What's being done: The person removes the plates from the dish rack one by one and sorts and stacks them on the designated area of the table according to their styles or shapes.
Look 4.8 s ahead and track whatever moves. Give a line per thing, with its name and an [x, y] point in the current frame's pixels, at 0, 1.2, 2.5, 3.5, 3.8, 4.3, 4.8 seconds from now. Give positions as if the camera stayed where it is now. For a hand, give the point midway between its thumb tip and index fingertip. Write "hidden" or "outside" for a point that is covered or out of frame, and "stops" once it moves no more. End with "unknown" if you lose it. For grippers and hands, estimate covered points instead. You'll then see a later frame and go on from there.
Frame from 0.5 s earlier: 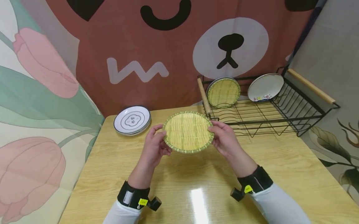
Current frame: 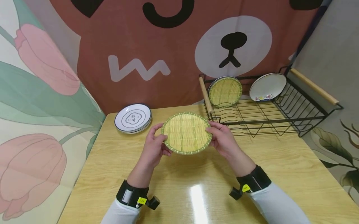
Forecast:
yellow-green bamboo-pattern plate: [186, 133] [175, 113] [180, 117] stops
left hand: [167, 130] [159, 112] [166, 118] [166, 119] [165, 118] [164, 117] [172, 125]
right hand: [207, 124] [193, 106] [196, 113] [195, 117] [192, 116] [177, 123] [191, 95]

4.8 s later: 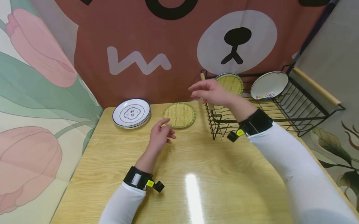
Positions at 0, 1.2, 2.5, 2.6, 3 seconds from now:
yellow-green bamboo-pattern plate: [229, 86] [225, 90] [227, 91] [228, 90] [233, 79]
right hand: [193, 92] [231, 75] [234, 79] [236, 78] [241, 66]

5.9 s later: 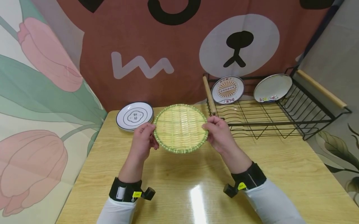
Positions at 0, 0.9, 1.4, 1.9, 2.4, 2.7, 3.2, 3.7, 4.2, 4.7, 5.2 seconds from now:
yellow-green bamboo-pattern plate: [181, 128] [175, 129] [176, 118] [181, 113] [181, 116] stops
left hand: [156, 129] [155, 126] [159, 120] [166, 115] [166, 119] [166, 119] [166, 120] [166, 120] [166, 120] [166, 120] [165, 123]
right hand: [205, 125] [198, 126] [195, 115] [198, 110] [198, 111] [197, 113] [197, 114] [197, 113] [197, 112] [198, 111] [184, 127]

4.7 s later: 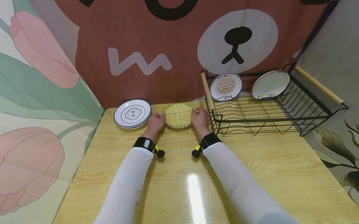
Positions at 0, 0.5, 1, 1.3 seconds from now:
left hand: [164, 117] [163, 120] [172, 125] [172, 126]
right hand: [196, 109] [182, 124] [201, 90] [220, 64]

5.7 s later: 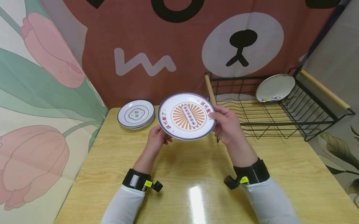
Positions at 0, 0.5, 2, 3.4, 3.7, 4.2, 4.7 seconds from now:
white plate with orange sunburst: [187, 116] [184, 118] [180, 121] [182, 110] [183, 114] stops
left hand: [170, 126] [156, 121] [157, 128] [166, 114] [168, 117] stops
right hand: [210, 109] [206, 110] [202, 113] [199, 107] [200, 110] stops

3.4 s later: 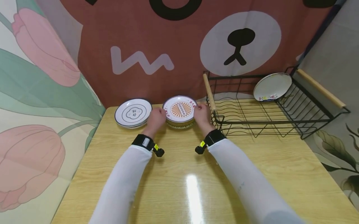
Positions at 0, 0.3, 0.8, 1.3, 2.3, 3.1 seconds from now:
right hand: [197, 106] [198, 109] [197, 110] [197, 111] [176, 115] unknown

